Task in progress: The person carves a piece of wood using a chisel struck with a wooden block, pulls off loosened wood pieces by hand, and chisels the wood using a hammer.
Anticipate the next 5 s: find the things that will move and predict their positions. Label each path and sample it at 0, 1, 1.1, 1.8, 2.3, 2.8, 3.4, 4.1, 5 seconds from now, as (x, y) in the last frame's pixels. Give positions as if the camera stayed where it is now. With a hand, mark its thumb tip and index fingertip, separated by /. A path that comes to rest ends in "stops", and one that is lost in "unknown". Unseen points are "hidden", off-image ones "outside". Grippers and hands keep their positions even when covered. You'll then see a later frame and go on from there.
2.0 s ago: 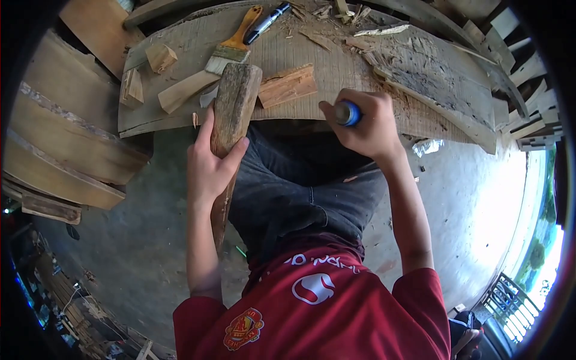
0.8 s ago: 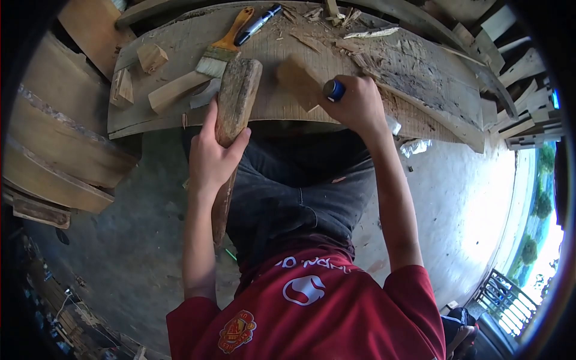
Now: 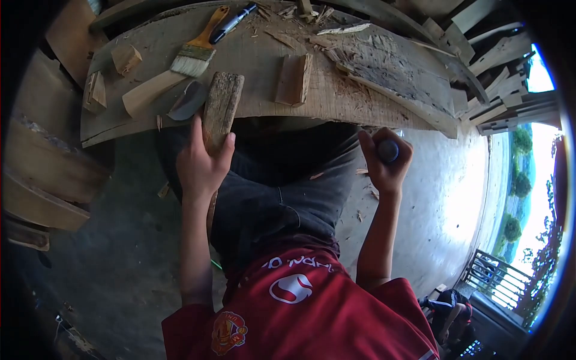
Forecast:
blue-handled chisel: (387, 150) (321, 221) (309, 223) (279, 122) (285, 131) (268, 123) (269, 139) (270, 137) (281, 133)
notched wood workpiece: (293, 79) (293, 79) (293, 79) (293, 79) (293, 79) (301, 80) (309, 90) (309, 93) (312, 83)
left hand: (230, 137)/(201, 111) (325, 277)/(314, 268) (315, 275)/(307, 266) (216, 177)/(206, 166) (276, 163)/(279, 126) (269, 151)/(262, 125) (269, 166)/(265, 135) (271, 163)/(269, 134) (284, 161)/(279, 134)
right hand: (361, 133)/(374, 149) (293, 246)/(304, 236) (288, 253)/(299, 240) (247, 183)/(271, 173) (267, 182)/(275, 168) (289, 99)/(334, 48) (302, 99)/(333, 56) (307, 102)/(332, 59) (321, 46)/(329, 51)

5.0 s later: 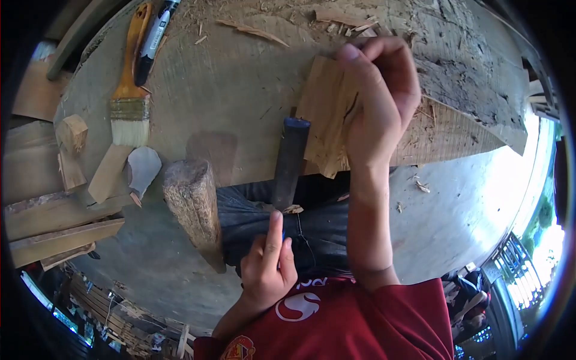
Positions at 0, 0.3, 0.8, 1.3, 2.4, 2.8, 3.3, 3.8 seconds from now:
blue-handled chisel: (283, 198) (287, 217) (287, 220) (282, 211) (288, 210) (287, 202) (247, 186) (267, 231)
notched wood workpiece: (329, 115) (326, 119) (317, 119) (318, 125) (329, 114) (333, 113) (302, 141) (303, 134)
left hand: (288, 240)/(277, 211) (289, 251)/(279, 225) (290, 252)/(278, 225) (285, 243)/(275, 220) (295, 250)/(281, 224) (293, 245)/(280, 217) (262, 232)/(243, 200) (272, 269)/(259, 243)
right hand: (340, 45)/(361, 57) (338, 53)/(362, 68) (312, 74)/(350, 89) (319, 70)/(358, 85) (328, 130)/(349, 96) (336, 127)/(342, 104) (313, 155)/(321, 122) (312, 142)/(325, 107)

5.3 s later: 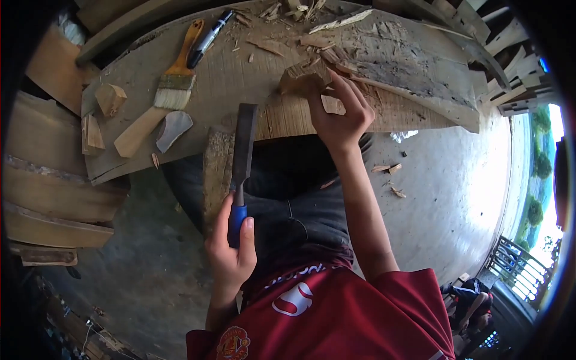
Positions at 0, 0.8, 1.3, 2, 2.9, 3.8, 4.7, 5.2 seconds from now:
blue-handled chisel: (240, 178) (256, 172) (242, 176) (247, 174) (268, 139) (295, 86) stops
notched wood workpiece: (307, 83) (308, 80) (309, 94) (312, 102) (323, 96) (324, 92) (326, 81) (322, 81)
grey sandpaper piece: (174, 130) (174, 130) (174, 130) (174, 130) (174, 130) (212, 115) hidden hidden
left hand: (249, 221)/(232, 197) (249, 212)/(233, 192) (240, 216)/(223, 197) (226, 203)/(228, 190) (274, 175)/(263, 161) (215, 131)/(213, 124) (325, 94)/(321, 93) (315, 84)/(312, 87)
right hand: (317, 86)/(327, 68) (315, 87)/(327, 70) (317, 85)/(313, 68) (349, 115)/(353, 95) (326, 119)/(351, 100) (315, 118)/(344, 92) (336, 64)/(329, 49) (328, 69)/(326, 61)

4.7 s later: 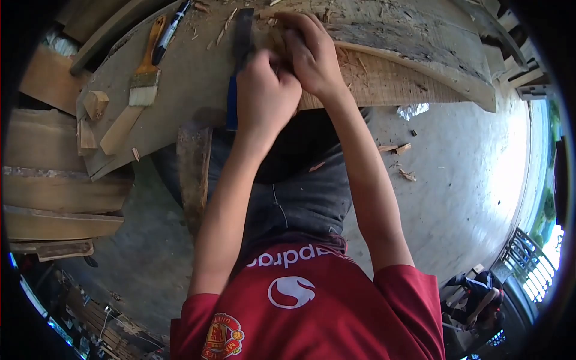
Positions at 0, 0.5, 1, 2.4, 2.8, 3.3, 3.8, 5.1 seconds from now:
notched wood workpiece: (284, 52) (278, 53) (287, 60) (278, 66) (281, 88) (281, 67) (281, 69) (276, 61)
left hand: (284, 67)/(283, 67) (270, 58)/(268, 62) (263, 53)/(262, 58) (270, 80)/(270, 81) (270, 48)/(271, 54) (263, 51)/(260, 57) stops
right hand: (291, 32)/(282, 16) (284, 39)/(280, 30) (294, 46)/(295, 42) (289, 40)/(288, 29) (285, 43)/(287, 30) (284, 48)/(287, 36) (284, 46)/(290, 38) (280, 46)/(299, 48)

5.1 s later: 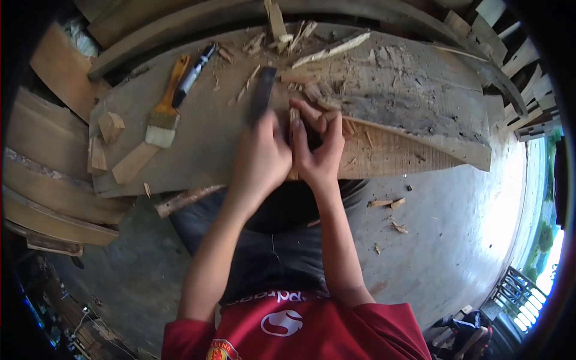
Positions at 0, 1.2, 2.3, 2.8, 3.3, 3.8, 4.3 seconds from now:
notched wood workpiece: (292, 135) (292, 137) (291, 138) (293, 147) (290, 137) (294, 144) (297, 141)
left hand: (282, 124)/(278, 130) (283, 138)/(282, 139) (283, 135)/(278, 135) (284, 99)/(277, 107) (283, 149)/(280, 154) (290, 107)/(284, 109) (292, 128)/(284, 133)

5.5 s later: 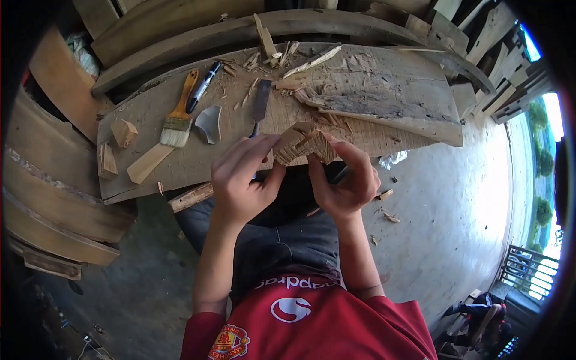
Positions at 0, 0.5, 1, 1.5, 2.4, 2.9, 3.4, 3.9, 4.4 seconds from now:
notched wood workpiece: (304, 146) (297, 135) (292, 124) (286, 125) (291, 122) (291, 122) (291, 122) (296, 138) (293, 138)
left hand: (278, 155)/(276, 138) (286, 142)/(282, 134) (283, 141)/(278, 140) (243, 152)/(240, 154) (225, 163)/(223, 162) (219, 173)/(217, 171) (214, 186)/(211, 197) (185, 161)/(179, 157) (258, 169)/(241, 168)
right hand: (316, 154)/(332, 139) (305, 139)/(321, 126) (305, 129)/(310, 113) (301, 113)/(297, 101) (318, 112)/(314, 105) (325, 134)/(333, 114) (306, 140)/(315, 109) (302, 159)/(321, 140) (289, 164)/(315, 144)

